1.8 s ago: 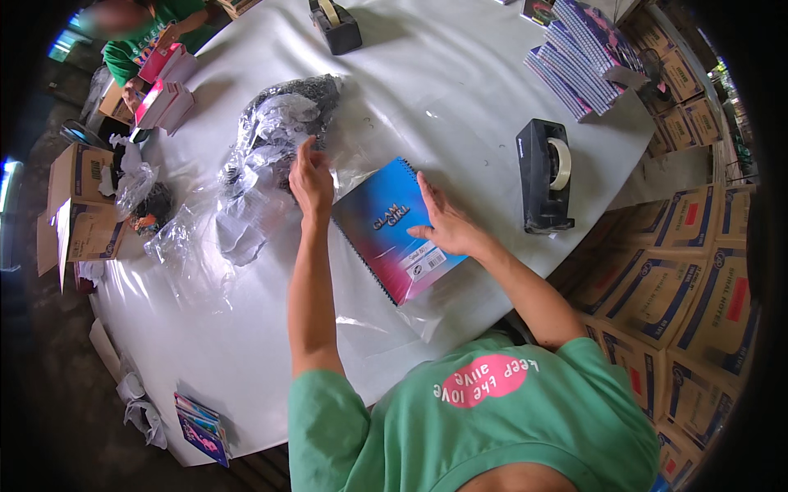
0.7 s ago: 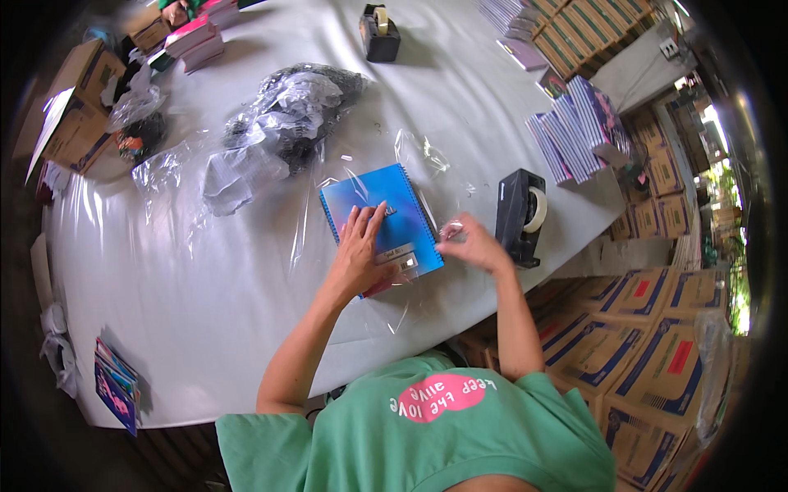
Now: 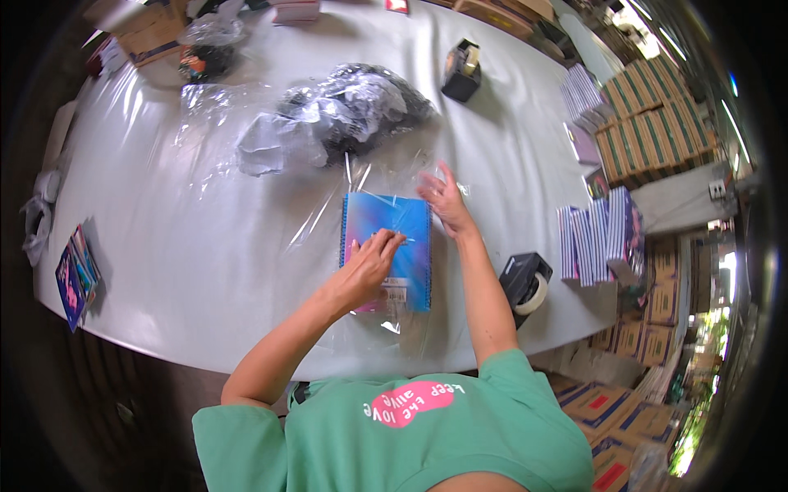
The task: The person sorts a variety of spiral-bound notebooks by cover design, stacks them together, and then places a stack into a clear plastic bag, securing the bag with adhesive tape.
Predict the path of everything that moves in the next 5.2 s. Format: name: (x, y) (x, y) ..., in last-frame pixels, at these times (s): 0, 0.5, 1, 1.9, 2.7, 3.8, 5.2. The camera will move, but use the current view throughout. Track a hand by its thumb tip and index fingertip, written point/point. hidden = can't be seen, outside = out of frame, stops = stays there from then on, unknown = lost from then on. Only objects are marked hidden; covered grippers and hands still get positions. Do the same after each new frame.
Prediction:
stack of spiral notebooks: (387, 251) (384, 248) (380, 251) (379, 250) (381, 252) (383, 294) (400, 289)
clear plastic wrap: (388, 246) (385, 249) (380, 251) (379, 250) (381, 252) (385, 295) (393, 297)
left hand: (383, 291)/(402, 239) (382, 295)/(381, 235) (386, 269)/(367, 211) (369, 261)/(373, 218) (373, 267)/(376, 221) (370, 309)/(339, 257) (322, 344)/(397, 311)
right hand: (420, 190)/(437, 166) (401, 253)/(389, 243) (381, 263)/(360, 225) (521, 333)/(510, 328) (372, 245)/(377, 255) (397, 307)/(421, 258) (519, 323)/(508, 324)

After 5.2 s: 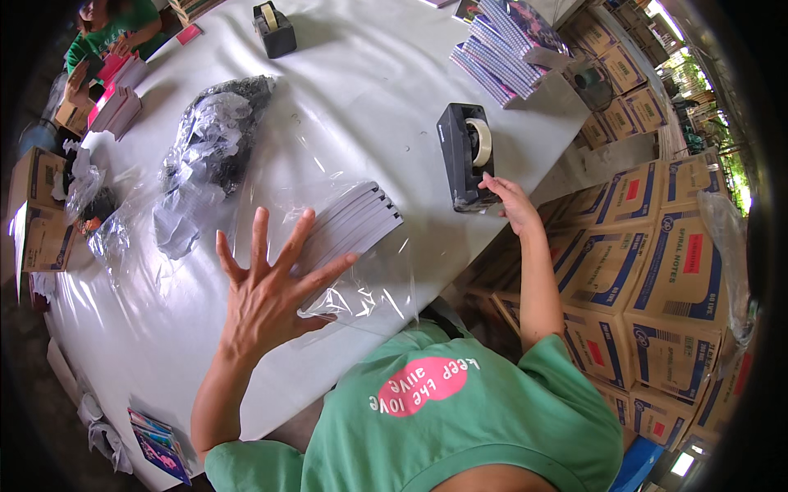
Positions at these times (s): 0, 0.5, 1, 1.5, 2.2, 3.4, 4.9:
stack of spiral notebooks: (341, 234) (341, 238) (335, 238) (330, 248) (331, 249) (337, 236) (350, 227)
clear plastic wrap: (341, 246) (343, 252) (335, 242) (330, 248) (331, 249) (339, 236) (350, 227)
left hand: (324, 331)/(348, 255) (322, 330)/(354, 258) (327, 298)/(349, 257) (342, 280)/(313, 256) (252, 181)/(233, 148) (348, 280)/(350, 277) (363, 263)/(353, 186)
right hand: (494, 174)/(488, 183) (468, 219)/(458, 200) (393, 226)/(338, 166) (367, 259)/(363, 241) (348, 231)/(338, 210) (492, 175)/(481, 178) (349, 266)/(354, 273)

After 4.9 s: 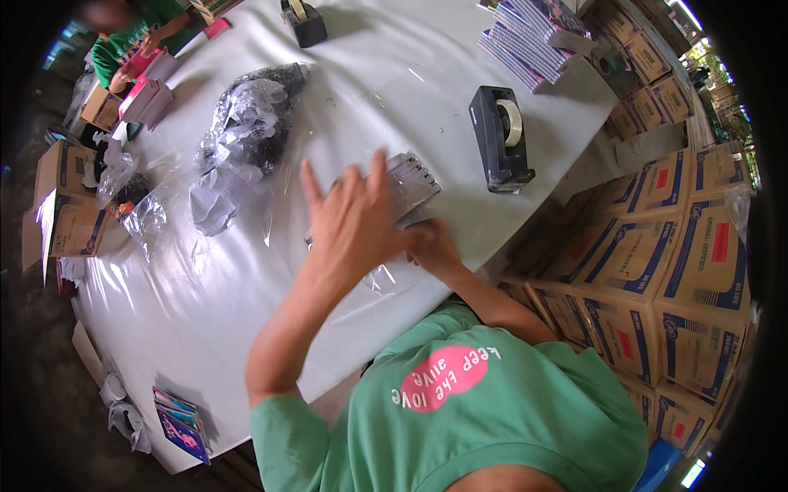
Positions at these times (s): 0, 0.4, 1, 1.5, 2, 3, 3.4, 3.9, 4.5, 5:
stack of spiral notebooks: (388, 200) (389, 202) (369, 217) (373, 216) (367, 227) (362, 226) (365, 226) (374, 214) (379, 208) (373, 212)
clear plastic wrap: (388, 200) (395, 199) (377, 223) (376, 218) (370, 235) (368, 233) (369, 236) (374, 214) (379, 212) (373, 218)
left hand: (399, 234)/(391, 159) (356, 270)/(298, 184) (391, 262)/(356, 246) (376, 284)/(278, 226) (393, 270)/(262, 226) (300, 188)/(308, 170) (327, 300)/(332, 258) (351, 298)/(385, 232) (348, 306)/(392, 231) (343, 306)/(390, 230)
right hand: (385, 240)/(391, 248) (395, 246)/(377, 211) (451, 225)/(442, 226) (453, 228)/(461, 114) (420, 277)/(438, 135) (417, 246)/(396, 213) (417, 270)/(372, 259) (393, 175)/(374, 160) (523, 161)/(519, 169) (497, 176)/(492, 163)

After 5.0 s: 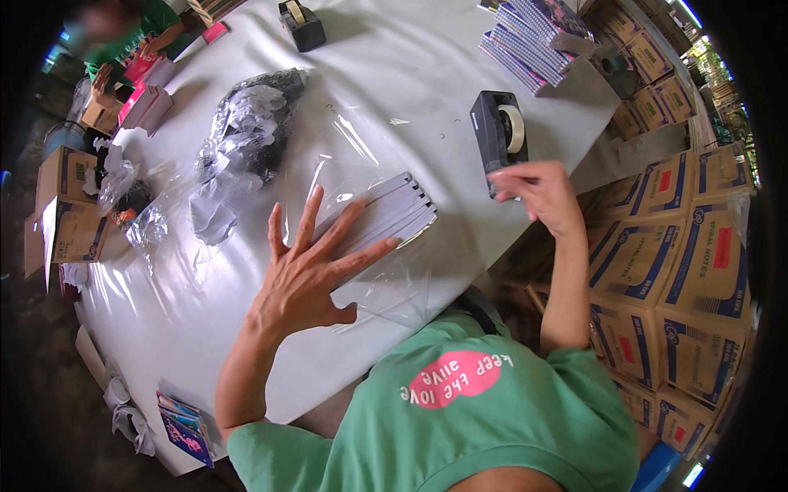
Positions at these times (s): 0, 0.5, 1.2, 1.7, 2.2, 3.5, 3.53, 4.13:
clear plastic wrap: (374, 230) (379, 229) (372, 215) (377, 211) (375, 229) (374, 223) (375, 223) (388, 226)
left hand: (344, 317)/(391, 243) (342, 312)/(389, 245) (365, 243)/(334, 229) (347, 206)/(295, 150) (365, 249)/(364, 219) (372, 258)/(368, 261) (371, 258)/(366, 259) (369, 279)/(352, 219)
right hand: (499, 186)/(495, 171) (420, 228)/(373, 203) (388, 238)/(385, 140) (376, 195)/(374, 184) (391, 213)/(372, 215) (525, 200)/(516, 201) (512, 205)/(498, 209) (395, 259)/(415, 274)

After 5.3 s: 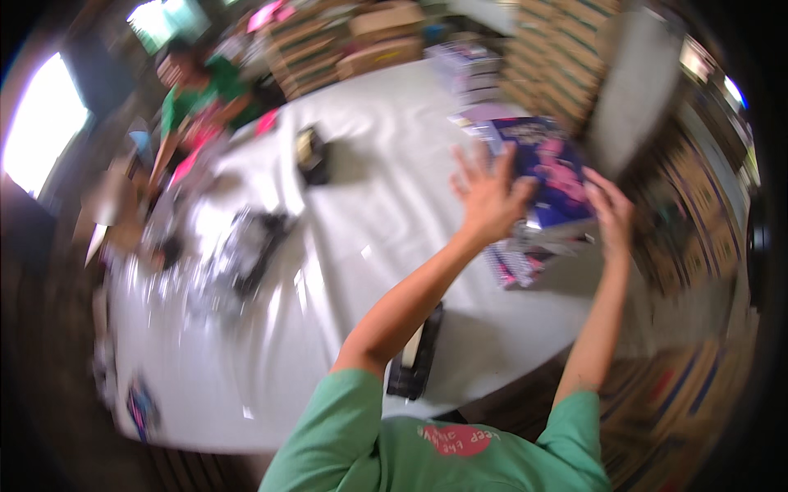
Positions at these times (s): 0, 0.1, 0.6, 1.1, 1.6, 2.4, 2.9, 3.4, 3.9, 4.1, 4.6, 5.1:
stack of spiral notebooks: (142, 407) (142, 407) (142, 407) (142, 407) (140, 407) (218, 399) (265, 378) (288, 380) (281, 344) (292, 342) stops
clear plastic wrap: hidden hidden hidden hidden hidden (269, 350) (269, 350) (269, 350) (269, 350) (269, 350) (259, 355) (238, 349)
left hand: (534, 182)/(501, 143) (520, 191)/(482, 154) (199, 409)/(182, 425) (149, 422)/(165, 424) (147, 404)/(152, 399) (192, 367)/(224, 347) (285, 396)/(247, 345) (284, 382)/(275, 357) (293, 349)/(278, 334) (276, 354)/(253, 339) (259, 358)/(252, 341) (240, 374)/(230, 331)
right hand: (596, 184)/(591, 170) (608, 179)/(603, 166) (391, 261)/(368, 249) (158, 366)/(170, 356) (152, 390)/(157, 375) (269, 406)/(272, 369) (308, 396)/(305, 346) (315, 378)/(324, 343) (305, 353)/(319, 339) (312, 349)/(327, 338) (311, 351)/(327, 338) (307, 356)/(326, 345)

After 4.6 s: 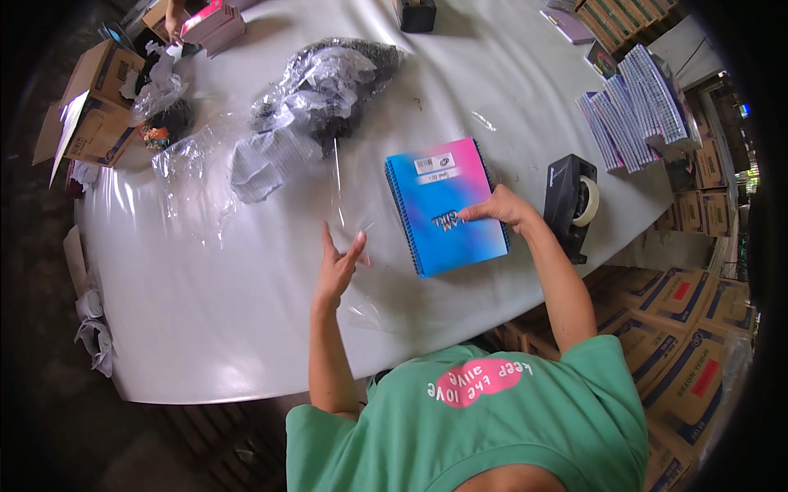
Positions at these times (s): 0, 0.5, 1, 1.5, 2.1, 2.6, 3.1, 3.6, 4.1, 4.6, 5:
stack of spiral notebooks: (447, 207) (439, 210) (426, 223) (436, 225) (426, 224) (422, 224) (422, 223) (421, 225) (419, 226) (416, 230) (423, 226)
clear plastic wrap: (388, 234) (402, 220) (421, 229) (426, 227) (444, 219) (429, 225) (433, 212) (427, 227) stops
left hand: (370, 241)/(336, 222) (364, 270)/(334, 204) (439, 238)/(407, 178) (428, 250)/(391, 193) (434, 261)/(417, 211) (438, 255)/(460, 213) (432, 250)/(453, 203) (434, 248)/(416, 208) (449, 262)/(413, 182) (384, 194)/(372, 184) (413, 230)/(399, 200)
right hand: (461, 218)/(462, 204) (451, 226)/(455, 213) (434, 233)/(443, 219) (426, 215)/(458, 176) (511, 208)/(526, 204) (456, 258)/(449, 256) (431, 119)/(422, 108) (459, 204)/(433, 201) (430, 226)/(423, 221) (429, 235)/(385, 202) (469, 356)/(449, 320)

